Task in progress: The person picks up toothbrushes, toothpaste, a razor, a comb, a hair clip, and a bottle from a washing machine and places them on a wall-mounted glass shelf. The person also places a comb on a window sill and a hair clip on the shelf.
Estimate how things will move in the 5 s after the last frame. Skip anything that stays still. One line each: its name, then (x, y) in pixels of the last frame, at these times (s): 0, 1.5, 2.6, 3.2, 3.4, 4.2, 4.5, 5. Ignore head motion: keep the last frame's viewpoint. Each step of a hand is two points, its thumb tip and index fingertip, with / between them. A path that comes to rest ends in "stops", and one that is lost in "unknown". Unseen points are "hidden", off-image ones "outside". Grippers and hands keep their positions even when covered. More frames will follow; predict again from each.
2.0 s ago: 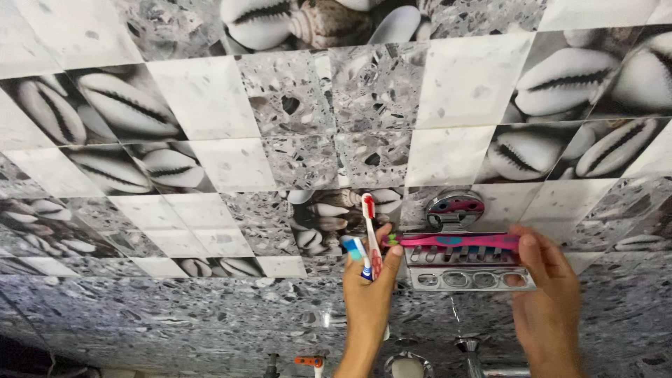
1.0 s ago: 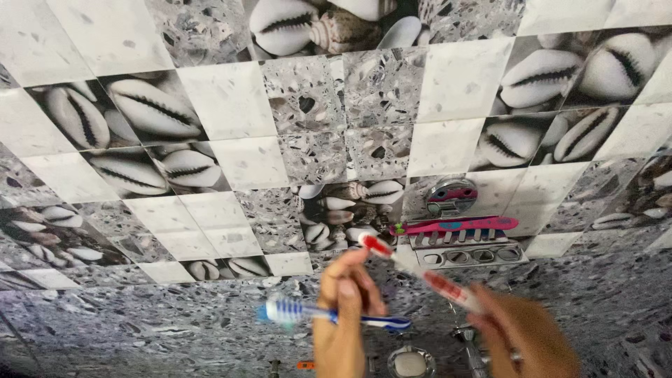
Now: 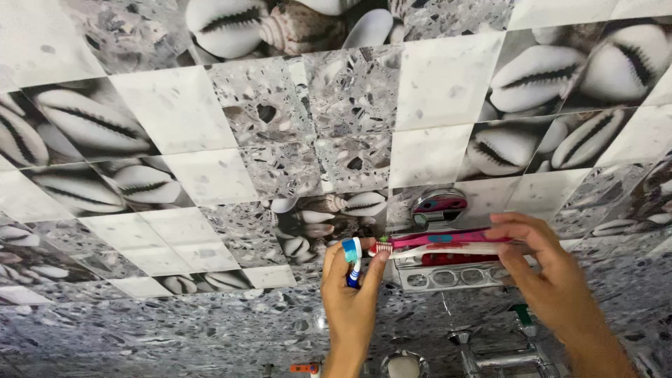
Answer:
blue and white toothbrush: (355, 265) (457, 248) (211, 250) stops
left hand: (385, 256)/(373, 245) (385, 265)/(379, 242) (352, 294)/(344, 276) outside outside unknown
right hand: (501, 249)/(490, 237) (505, 254)/(512, 230) (540, 331)/(538, 320) outside outside outside outside outside

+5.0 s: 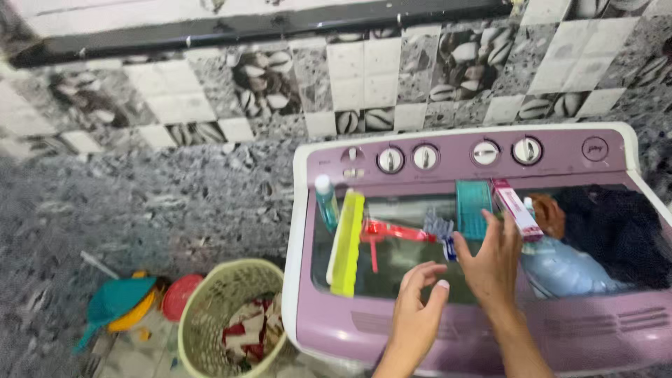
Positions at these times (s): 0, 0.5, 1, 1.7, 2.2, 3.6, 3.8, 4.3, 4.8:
teal scrub brush: (475, 207) (491, 214) outside hidden hidden hidden hidden hidden hidden
left hand: (443, 285)/(443, 270) (451, 264)/(454, 255) outside unknown
right hand: (454, 236)/(486, 209) (473, 227)/(517, 209) outside unknown

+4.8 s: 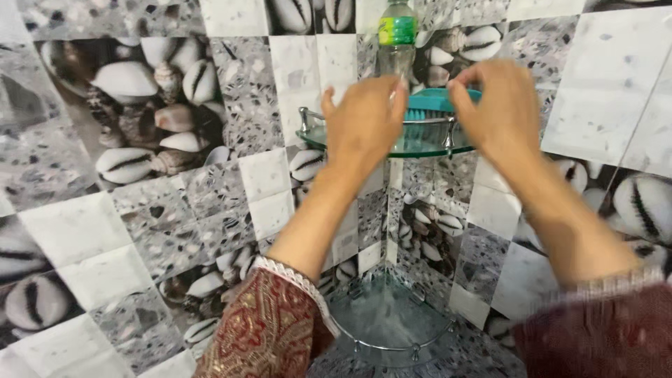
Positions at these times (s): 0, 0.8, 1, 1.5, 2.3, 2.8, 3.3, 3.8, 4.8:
left hand: (403, 87)/(400, 92) (336, 264)/(333, 238) outside unknown
right hand: (449, 84)/(463, 88) (347, 249)/(352, 239) outside/(183, 365) unknown

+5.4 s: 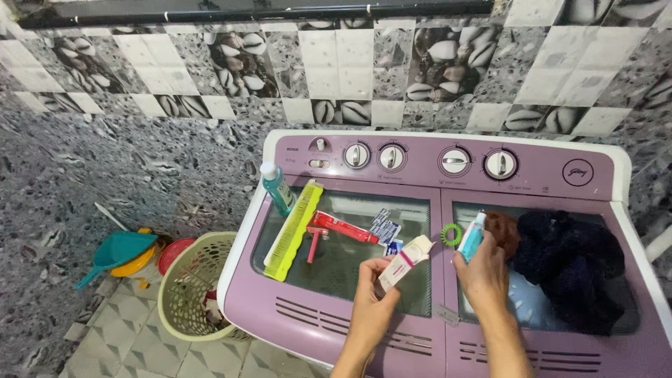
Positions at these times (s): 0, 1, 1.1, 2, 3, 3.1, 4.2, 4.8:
pink and white Rumawin box: (404, 264) (452, 260) (478, 256) outside hidden hidden hidden hidden
left hand: (398, 290)/(390, 266) (446, 274)/(446, 260) (470, 280)/(468, 256) outside unknown
right hand: (455, 256)/(487, 234) (440, 313)/(466, 272) (462, 315)/(491, 273) outside unknown

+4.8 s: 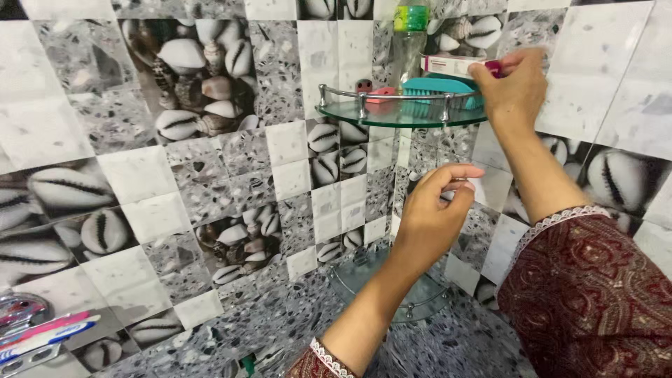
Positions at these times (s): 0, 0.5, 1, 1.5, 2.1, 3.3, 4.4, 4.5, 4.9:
left hand: (467, 188)/(477, 174) (465, 201)/(473, 186) (450, 223)/(458, 206) (303, 300)/(306, 275) unknown
right hand: (475, 67)/(509, 63) (484, 71)/(504, 66) (521, 82)/(509, 85) (325, 283)/(309, 285) unknown

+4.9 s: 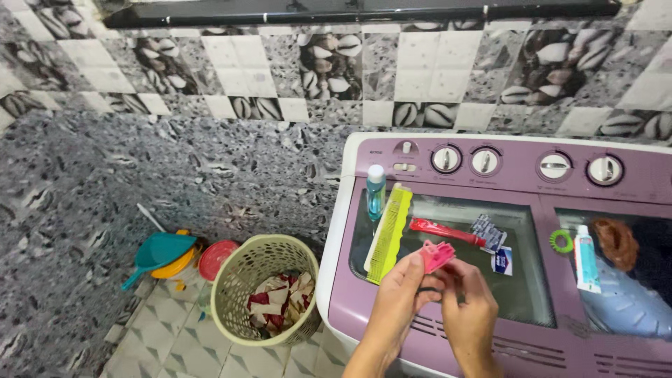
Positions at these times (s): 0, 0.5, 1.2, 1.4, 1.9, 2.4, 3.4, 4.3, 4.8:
pink razor: (437, 257) (423, 267) (438, 264) (474, 275) outside hidden hidden hidden hidden
left hand: (420, 258)/(440, 251) (417, 267)/(423, 263) (427, 274)/(435, 266) (464, 298)/(464, 268) outside unknown
right hand: (447, 275)/(451, 261) (436, 276)/(437, 262) (441, 279)/(439, 261) (480, 281)/(475, 266) outside outside unknown

